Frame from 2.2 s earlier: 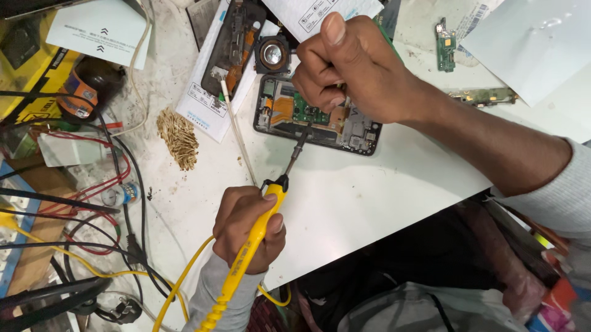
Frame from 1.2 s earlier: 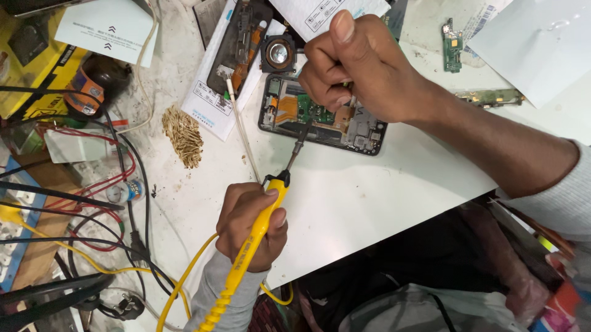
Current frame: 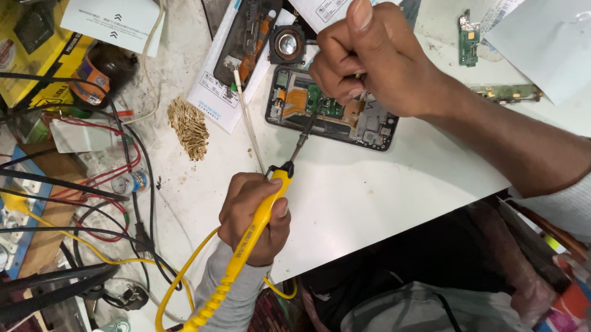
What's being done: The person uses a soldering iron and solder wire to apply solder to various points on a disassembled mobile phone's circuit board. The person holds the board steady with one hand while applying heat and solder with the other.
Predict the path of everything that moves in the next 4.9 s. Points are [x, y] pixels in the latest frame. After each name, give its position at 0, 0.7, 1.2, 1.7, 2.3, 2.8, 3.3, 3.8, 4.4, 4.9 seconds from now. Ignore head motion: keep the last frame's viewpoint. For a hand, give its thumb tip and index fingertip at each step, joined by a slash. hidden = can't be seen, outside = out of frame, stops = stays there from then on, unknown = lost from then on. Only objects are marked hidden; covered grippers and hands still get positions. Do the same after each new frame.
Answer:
yellow soldering iron: [264, 210] [266, 215] [263, 214] [264, 214] [282, 216] [277, 213] [151, 218] [126, 208] [161, 217] [257, 225]
left hand: [286, 196]/[268, 181] [288, 200]/[271, 185] [285, 199]/[266, 184] [281, 205]/[264, 188] [297, 208]/[285, 199] [292, 230]/[274, 212] [145, 192]/[157, 191] [124, 178]/[137, 184] [143, 229]/[141, 221] [269, 221]/[258, 215]
right hand: [375, 11]/[375, 69] [372, 20]/[371, 71] [370, 18]/[368, 71] [364, 14]/[368, 70] [350, 10]/[365, 73] [345, 7]/[365, 77] [361, 83]/[381, 93] [355, 84]/[383, 85] [357, 24]/[365, 84] [345, 20]/[356, 95]

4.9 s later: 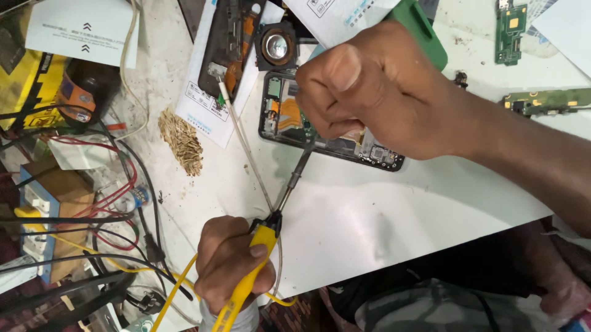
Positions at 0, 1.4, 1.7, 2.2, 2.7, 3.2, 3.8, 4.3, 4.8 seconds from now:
yellow soldering iron: [258, 255] [255, 249] [253, 244] [225, 237] [202, 217] [226, 252] [270, 274] [252, 261] [255, 257]
thin green-handled tool: hidden hidden hidden hidden [370, 94] [368, 95] [359, 129] [355, 126] [357, 125]
left hand: [271, 248]/[258, 245] [265, 243]/[256, 238] [262, 239]/[258, 232] [261, 210]/[246, 198] [228, 189]/[234, 188] [257, 214]/[245, 211] [301, 247]/[280, 247] [281, 231]/[266, 235] [283, 226]/[265, 234]
right hand: [345, 70]/[370, 126] [345, 62]/[377, 122] [351, 63]/[372, 119] [332, 30]/[371, 86] [329, 72]/[372, 79] [339, 43]/[380, 79] [400, 108]/[388, 92] [376, 88]/[385, 90] [388, 88]/[388, 92]

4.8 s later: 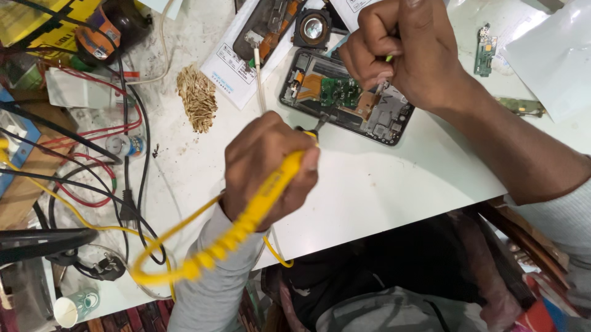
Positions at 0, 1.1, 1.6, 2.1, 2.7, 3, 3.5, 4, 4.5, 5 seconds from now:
yellow soldering iron: [288, 168] [251, 148] [251, 145] [270, 161] [221, 116] [220, 115] [226, 124] [228, 125] [240, 137] [231, 126]
thin green-handled tool: [389, 59] [390, 53] [390, 55] [391, 54] [390, 54] [391, 54] [392, 53] [393, 54] [392, 53] [405, 54]
left hand: [317, 143]/[304, 143] [281, 124]/[275, 121] [282, 124]/[276, 121] [304, 139]/[294, 136] [239, 98]/[251, 109] [240, 98]/[251, 105] [250, 105]/[258, 112] [254, 106]/[262, 113] [272, 115]/[272, 118] [262, 109]/[264, 114]
right hand: outside/[401, 56] [442, 1]/[402, 49] outside/[403, 51] [442, 6]/[401, 49] outside/[402, 46] outside/[401, 46] outside/[402, 46] [450, 8]/[404, 50] outside/[404, 45] outside/[417, 45]

